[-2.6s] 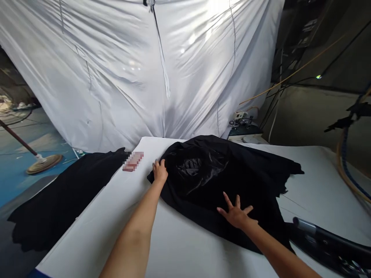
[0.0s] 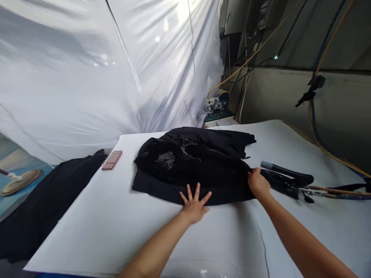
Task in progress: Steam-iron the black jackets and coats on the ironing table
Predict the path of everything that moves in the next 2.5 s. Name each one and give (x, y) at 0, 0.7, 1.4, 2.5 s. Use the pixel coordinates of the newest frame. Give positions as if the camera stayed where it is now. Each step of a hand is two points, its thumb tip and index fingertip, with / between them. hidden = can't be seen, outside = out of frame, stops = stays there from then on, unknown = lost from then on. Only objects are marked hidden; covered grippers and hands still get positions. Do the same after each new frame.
left hand: (202, 208)/(205, 192) (141, 183)/(142, 178) (194, 196)/(197, 186) (195, 199)/(196, 188)
right hand: (246, 172)/(250, 171) (232, 185)/(234, 179) (211, 190)/(212, 179) unknown

